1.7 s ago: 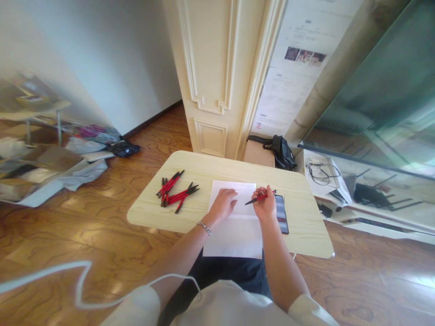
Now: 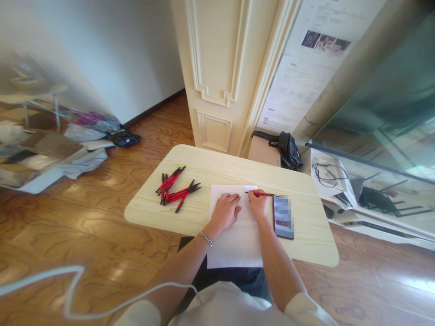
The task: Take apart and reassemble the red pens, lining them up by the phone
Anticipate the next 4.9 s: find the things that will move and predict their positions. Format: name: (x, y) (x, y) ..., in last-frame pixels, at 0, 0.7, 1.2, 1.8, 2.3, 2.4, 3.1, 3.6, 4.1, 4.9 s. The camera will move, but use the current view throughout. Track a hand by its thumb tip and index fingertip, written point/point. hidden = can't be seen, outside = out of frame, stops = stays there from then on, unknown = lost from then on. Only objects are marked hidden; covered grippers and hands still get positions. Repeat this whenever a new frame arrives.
red pen with black grip: (260, 193) (268, 197) (266, 203) (266, 206) (264, 218) (265, 219) (275, 189) (276, 179) (273, 181) (273, 182)
left hand: (240, 208)/(243, 198) (239, 206)/(243, 198) (236, 217)/(237, 214) (254, 221)/(257, 217) (244, 206)/(247, 205) (246, 207)/(248, 204) (254, 200)/(255, 196) (244, 208)/(243, 203) (240, 209)/(240, 206) (239, 211)/(238, 207)
right hand: (251, 191)/(251, 193) (263, 190)/(262, 188) (283, 193)/(268, 201) (283, 199)/(272, 196) (270, 218)/(262, 216) (269, 217)/(262, 216) (277, 194)/(273, 192) (274, 181)/(277, 181) (271, 181)/(279, 183) (271, 181)/(279, 185)

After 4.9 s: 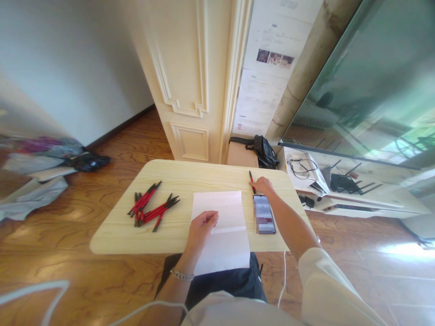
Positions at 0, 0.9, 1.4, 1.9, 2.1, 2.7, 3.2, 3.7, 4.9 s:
red pen (barrel): hidden hidden (154, 214) (157, 212) (156, 211) (217, 215) (218, 221) (217, 221) (216, 225)
left hand: (218, 217)/(218, 214) (143, 214)/(146, 214) (162, 215)/(160, 214) (160, 214)/(159, 215) (163, 211)/(162, 212) (220, 217)/(218, 217) (219, 218)/(216, 224) (211, 227)/(207, 232) (220, 221)/(222, 231)
right hand: (250, 183)/(258, 185) (221, 217)/(222, 208) (224, 208)/(225, 201) (224, 207)/(225, 200) (228, 212)/(227, 205) (228, 219)/(227, 211) (228, 218)/(226, 212) (217, 211)/(223, 215) (220, 204)/(216, 211)

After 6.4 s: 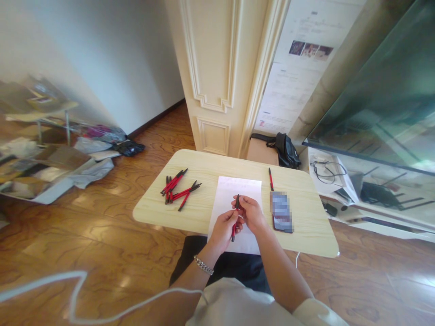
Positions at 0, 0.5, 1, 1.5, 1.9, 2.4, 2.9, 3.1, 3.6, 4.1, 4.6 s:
red pen (barrel): (235, 223) (234, 223) (233, 223) (234, 223) (234, 223) (232, 226) (222, 231) (218, 230) (220, 227) stops
black pen grip tip: (238, 201) (238, 201) (237, 200) (237, 201) (237, 200) (238, 201) (234, 192) (227, 199) stops
left hand: (239, 212)/(243, 218) (239, 212)/(243, 216) (239, 213)/(243, 216) (240, 212)/(243, 214) (240, 213)/(243, 214) (238, 213)/(241, 210) (228, 217)/(231, 214) (223, 216)/(226, 212) (225, 213)/(228, 210) stops
right hand: (241, 197)/(235, 198) (241, 197)/(235, 199) (241, 196)/(235, 198) (239, 197)/(235, 197) (239, 197)/(235, 197) (240, 195)/(237, 195) (232, 186)/(234, 187) (227, 193)/(229, 193) (228, 195)/(227, 200) (233, 197)/(235, 201) (233, 195)/(234, 204)

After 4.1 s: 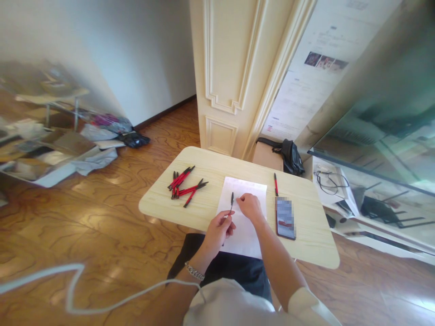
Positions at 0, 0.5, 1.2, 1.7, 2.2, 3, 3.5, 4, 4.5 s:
red pen (barrel): (226, 229) (228, 229) (230, 230) (234, 228) (238, 228) (237, 229) (238, 218) (254, 206) (254, 206)
thin ink refill: (231, 208) (234, 206) (242, 202) stops
left hand: (233, 216)/(235, 213) (235, 215)/(237, 212) (237, 218)/(239, 215) (239, 216)/(239, 221) (243, 215)/(243, 224) (241, 216)/(241, 223) (242, 210)/(241, 212) (245, 216)/(243, 213) (236, 220)/(236, 216)
right hand: (239, 198)/(240, 203) (240, 197)/(240, 205) (242, 198)/(243, 204) (241, 204)/(237, 207) (243, 210)/(238, 213) (245, 200)/(243, 201) (246, 214)/(245, 212) (254, 206)/(255, 203) (254, 204)/(254, 204)

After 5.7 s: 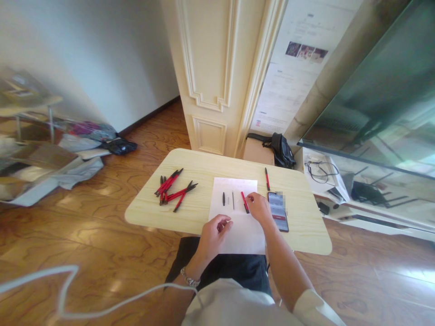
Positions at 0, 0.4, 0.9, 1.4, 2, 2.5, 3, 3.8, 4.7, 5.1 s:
red pen (barrel): (245, 202) (245, 202) (238, 206) (223, 216) (222, 215) (225, 216) (225, 217) (222, 217) (224, 219) (226, 219)
left hand: (232, 223)/(232, 221) (232, 223)/(232, 222) (233, 215)/(234, 212) (227, 214)/(229, 214) (228, 214)/(231, 211) (230, 216)/(232, 212) (231, 218)/(234, 215) (227, 216)/(230, 213) (229, 218)/(232, 215) (231, 219)/(233, 216)
right hand: (247, 198)/(247, 198) (242, 195)/(245, 196) (241, 199)/(238, 200) (243, 197)/(239, 196) (240, 199)/(238, 199) (237, 204)/(234, 202) (236, 207)/(231, 208) (232, 196)/(236, 199) (240, 189)/(239, 187) (239, 192)/(237, 189)

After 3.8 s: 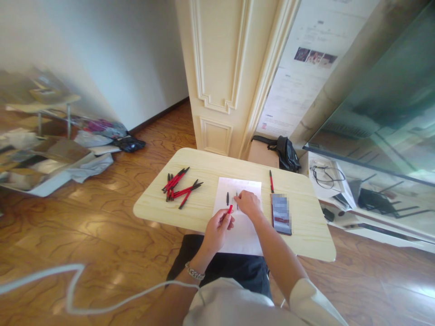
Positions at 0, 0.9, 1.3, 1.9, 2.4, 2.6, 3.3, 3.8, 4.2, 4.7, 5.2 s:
thin ink refill: (237, 201) (243, 193) (242, 195) (238, 202) (237, 202) (237, 202) (231, 202) (234, 201) (237, 202) stops
small metal spring: (232, 200) (232, 200) (232, 200) (232, 200) (232, 200) (232, 200) (233, 200) (239, 188) (241, 191) stops
right hand: (236, 197)/(239, 199) (245, 189)/(244, 187) (243, 192)/(242, 189) (238, 203)/(238, 207) (237, 203)/(237, 208) (237, 203)/(237, 208) (233, 198)/(234, 200) (243, 189)/(239, 188) (247, 187)/(244, 187) stops

